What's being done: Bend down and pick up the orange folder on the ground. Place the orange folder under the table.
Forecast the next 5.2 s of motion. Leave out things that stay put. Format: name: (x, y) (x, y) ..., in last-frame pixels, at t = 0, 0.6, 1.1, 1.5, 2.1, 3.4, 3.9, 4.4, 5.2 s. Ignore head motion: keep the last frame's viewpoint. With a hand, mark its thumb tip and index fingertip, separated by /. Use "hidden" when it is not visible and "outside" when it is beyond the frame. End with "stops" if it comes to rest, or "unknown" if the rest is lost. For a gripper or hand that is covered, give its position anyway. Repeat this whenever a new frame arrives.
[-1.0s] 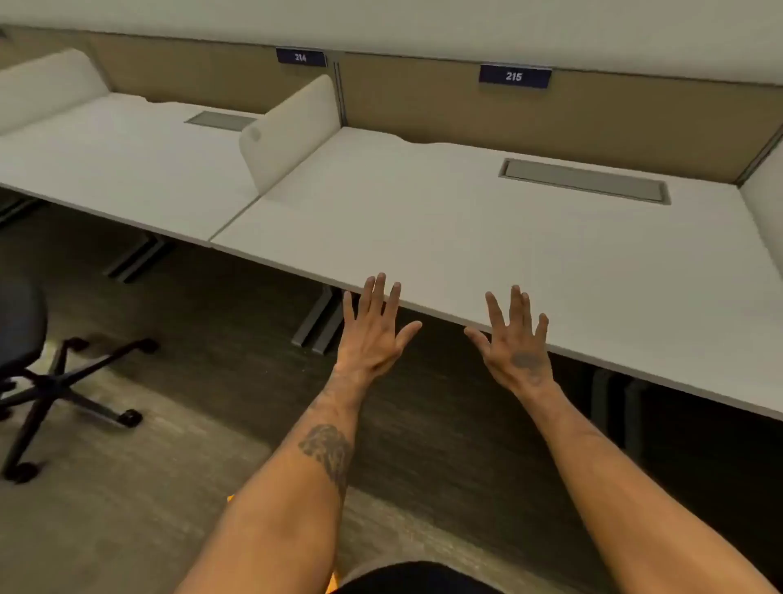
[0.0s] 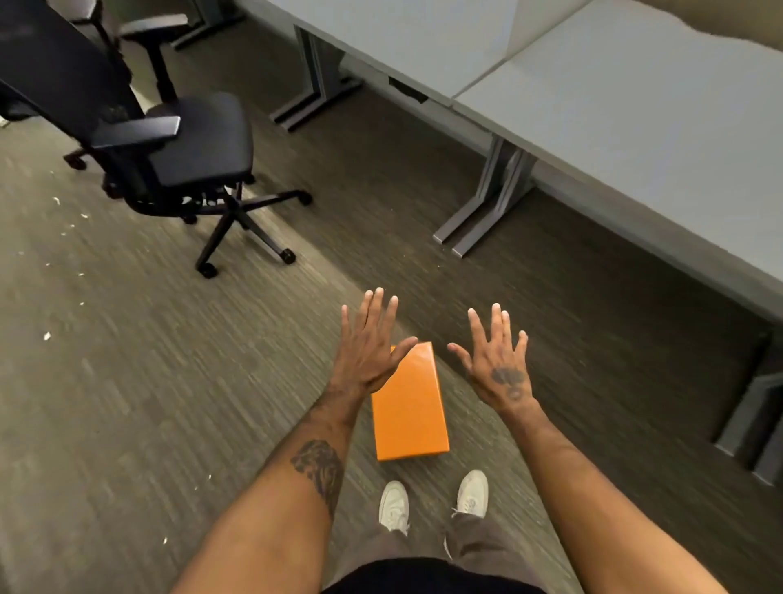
orange box folder: (410, 403) (410, 403) (410, 403) (410, 403) (407, 386) (459, 288) (470, 287) (487, 284) (491, 276)
left hand: (413, 338)/(392, 300) (400, 370)/(378, 342) (394, 406)/(378, 388) (391, 414)/(371, 399) (389, 399)/(368, 386) (443, 260)/(431, 242) (444, 259)/(439, 244) (462, 268)/(463, 257) (458, 277)/(454, 271)
right hand: (453, 343)/(475, 312) (423, 380)/(438, 354) (418, 409)/(429, 388) (415, 418)/(428, 393) (417, 404)/(442, 379) (470, 281)/(492, 280) (469, 282)/(494, 275) (483, 286)/(509, 286) (482, 294)/(491, 301)

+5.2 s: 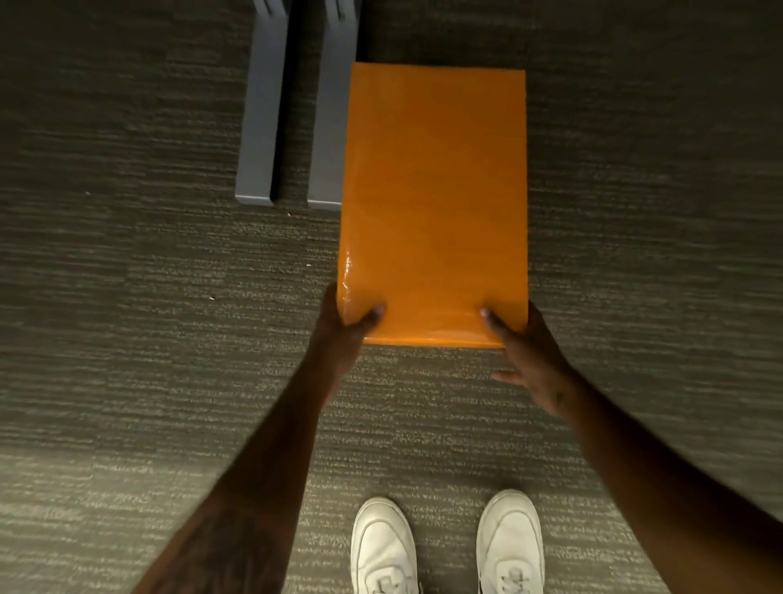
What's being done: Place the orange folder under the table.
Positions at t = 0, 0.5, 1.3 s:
orange box folder: (434, 203) (437, 114) (424, 99)
left hand: (384, 302)/(357, 278) (377, 212)/(364, 191) (373, 181)/(323, 165)
right hand: (485, 308)/(505, 292) (486, 214)/(498, 207) (483, 167)/(499, 182)

